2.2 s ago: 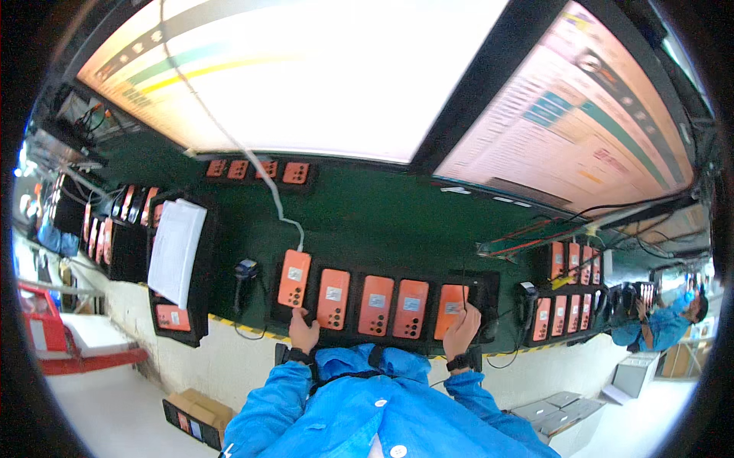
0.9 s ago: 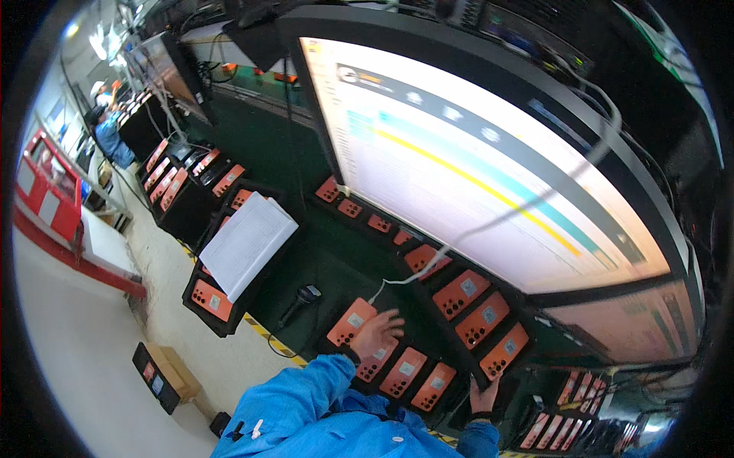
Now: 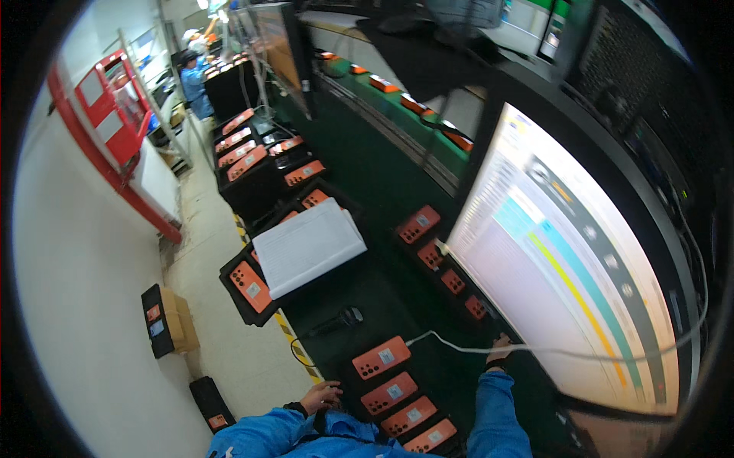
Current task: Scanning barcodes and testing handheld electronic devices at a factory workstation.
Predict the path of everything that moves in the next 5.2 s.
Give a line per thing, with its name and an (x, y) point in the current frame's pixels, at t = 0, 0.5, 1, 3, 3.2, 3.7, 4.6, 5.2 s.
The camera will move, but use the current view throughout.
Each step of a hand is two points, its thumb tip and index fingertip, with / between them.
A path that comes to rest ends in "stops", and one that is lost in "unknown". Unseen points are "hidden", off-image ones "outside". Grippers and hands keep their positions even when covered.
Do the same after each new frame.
orange phone: (381, 357) (381, 357) (381, 357) (381, 357) (381, 357) (386, 352) (372, 362) (366, 363)
black barcode scanner: (341, 319) (341, 319) (341, 319) (341, 319) (341, 319) (341, 319) (341, 319) (355, 363)
white USB cable: (505, 348) (505, 348) (505, 348) (505, 348) (505, 348) (505, 348) (494, 412) (494, 377)
left hand: (334, 390)/(338, 384) (358, 394)/(362, 389) (391, 406)/(395, 402) (420, 442)/(429, 438) (418, 438)/(428, 432) (378, 359)/(378, 342) (363, 364)/(371, 346) (349, 373)/(351, 362)
right hand: (495, 336)/(498, 332) (463, 457)/(454, 457) (436, 450)/(445, 450) (440, 447)/(442, 446) (441, 441)/(444, 439) (448, 415)/(454, 415) (421, 396)/(414, 397) (415, 387)/(412, 384)

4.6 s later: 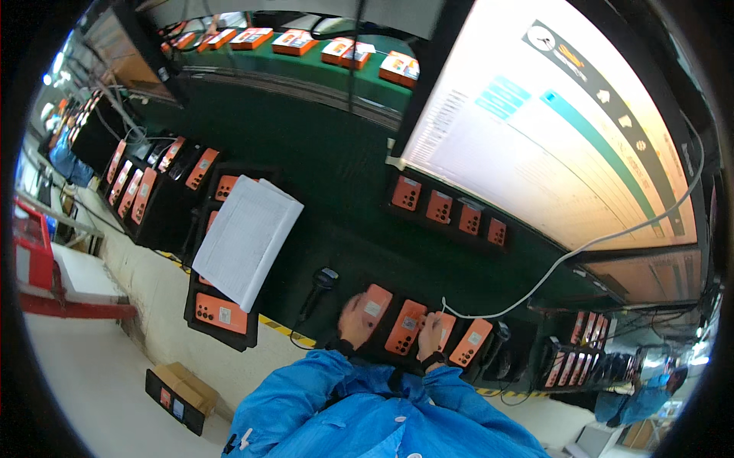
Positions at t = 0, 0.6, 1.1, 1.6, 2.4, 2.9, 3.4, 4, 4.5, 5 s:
black barcode scanner: (320, 287) (357, 321) (386, 332) (322, 282) (320, 284) (320, 284) (320, 284) (320, 284) hidden hidden
white USB cable: (522, 300) (498, 266) (490, 264) (486, 260) (494, 284) (489, 245) (459, 271) stops
left hand: (363, 316)/(360, 295) (357, 333)/(351, 321) (388, 343)/(381, 338) (324, 297)/(313, 287) (400, 338)/(402, 327) (373, 341)/(366, 325) (316, 429)/(313, 427) (256, 402)/(256, 399) (229, 411)/(231, 408) (156, 317)/(157, 315)
right hand: (432, 314)/(425, 318) (421, 309)/(416, 308) (431, 305)/(419, 302) (402, 312)/(414, 310) (422, 330)/(421, 327) (421, 294)/(421, 291) (394, 344)/(402, 333) (282, 354)/(287, 350) (206, 325)/(212, 322) (197, 287)/(205, 285)

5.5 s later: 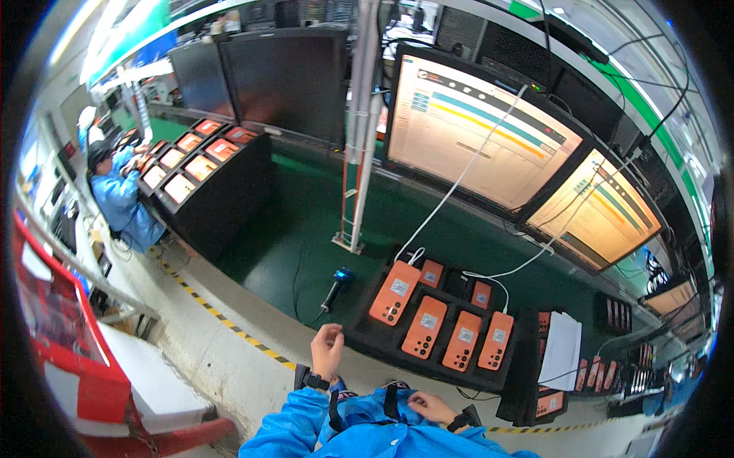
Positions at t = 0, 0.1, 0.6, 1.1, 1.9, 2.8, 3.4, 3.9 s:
orange phone: (395, 293) (395, 293) (398, 298) (399, 313) (389, 307) stops
blue and black barcode scanner: (337, 286) (337, 286) (337, 286) (337, 286) (341, 280) (332, 297) (380, 325) (402, 330)
white USB cable: (436, 212) (436, 212) (436, 212) (409, 231) (443, 234) (424, 237) (407, 235) (423, 227)
left hand: (341, 337)/(341, 332) (355, 318)/(353, 312) (396, 304)/(391, 288) (394, 326)/(398, 308) (347, 286)/(341, 265) (338, 306)/(335, 303) (380, 331)/(386, 335) (402, 340)/(398, 348)
right hand: (411, 405)/(412, 400) (400, 405)/(399, 398) (431, 338)/(427, 332) (413, 300)/(409, 302) (440, 327)/(436, 325) (425, 333)/(430, 332) (423, 335)/(428, 333) (438, 331)/(437, 331)

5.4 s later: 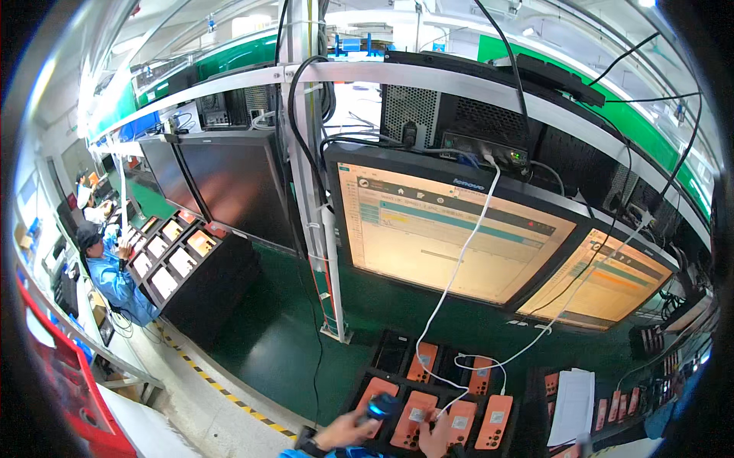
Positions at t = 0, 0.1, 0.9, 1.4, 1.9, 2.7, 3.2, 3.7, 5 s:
orange phone: (414, 419) (414, 419) (419, 408) (419, 417) (419, 414) (419, 401) stops
orange phone: (494, 423) (494, 423) (494, 423) (494, 423) (494, 423) (499, 405) hidden hidden (497, 425)
blue and black barcode scanner: (380, 409) (339, 387) (329, 376) stops
white USB cable: (434, 315) (428, 313) (425, 320) (408, 317) (422, 323) stops
white USB cable: (487, 366) (487, 366) (487, 366) (487, 366) (487, 366) (496, 375) hidden hidden (519, 367)
left hand: (374, 423)/(372, 417) (346, 403)/(337, 395) (414, 413)/(416, 398) (417, 424)/(421, 411) (423, 409)/(421, 389) (419, 410)/(415, 384) (426, 409)/(421, 382) (423, 409)/(420, 381) (413, 411)/(411, 383)
right hand: (429, 419)/(432, 418) (424, 419)/(430, 417) (452, 401)/(440, 402) (437, 410)/(437, 409) (459, 401)/(463, 387) (500, 385)/(504, 384) (524, 404)/(526, 400) (502, 408)/(500, 411) (490, 445)/(477, 448)

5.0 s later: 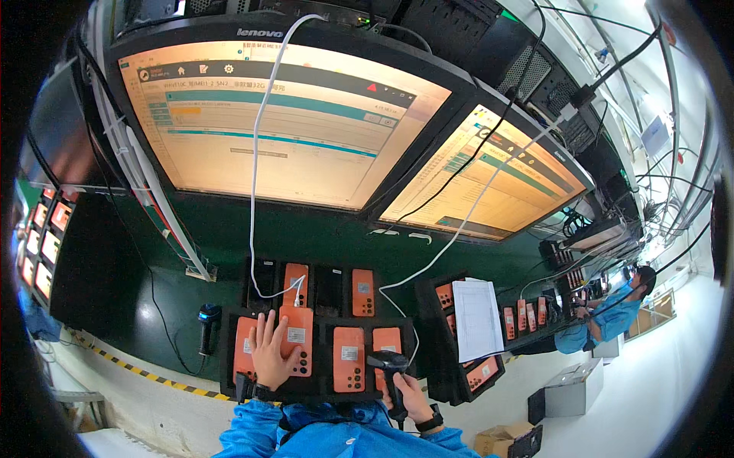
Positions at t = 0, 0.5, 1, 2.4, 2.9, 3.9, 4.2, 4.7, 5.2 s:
orange phone: (349, 358) (349, 358) (349, 358) (358, 366) (358, 376) (357, 375) (343, 345) stops
white USB cable: (401, 283) (401, 283) (401, 283) (378, 268) (366, 339) (359, 340) (332, 273) (352, 295) (352, 295)
left hand: (298, 350)/(284, 319) (295, 354)/(280, 323) (295, 350)/(283, 319) (343, 363)/(344, 348) (350, 376)/(349, 365) (340, 376)/(339, 363) (312, 379)/(313, 372) (331, 379)/(331, 373) (373, 399)/(375, 391)
right hand: (395, 374)/(382, 379) (387, 381)/(374, 384) (384, 374)/(371, 382) (394, 330)/(385, 331) (363, 357)/(365, 352) (365, 351)/(366, 342) (356, 310)/(363, 297) (421, 382)/(423, 378) outside

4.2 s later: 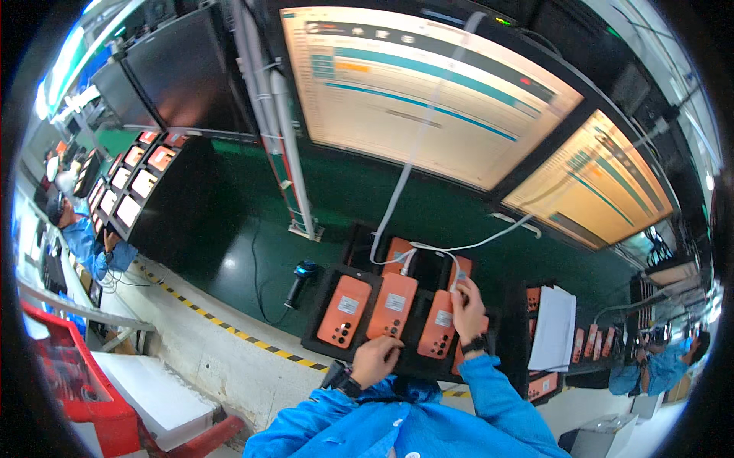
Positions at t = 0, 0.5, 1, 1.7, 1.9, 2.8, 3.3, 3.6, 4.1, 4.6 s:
white USB cable: (459, 248) (476, 272) (476, 272) hidden hidden hidden hidden hidden hidden hidden
left hand: (398, 350)/(401, 344) (413, 356)/(416, 349) (448, 383)/(454, 375) outside outside unknown
right hand: (459, 294)/(469, 283) (487, 383)/(489, 380) (426, 457)/(424, 455) outside outside outside (575, 433)/(571, 433) (587, 407)/(583, 407) (593, 385)/(589, 383) (593, 379)/(589, 378)

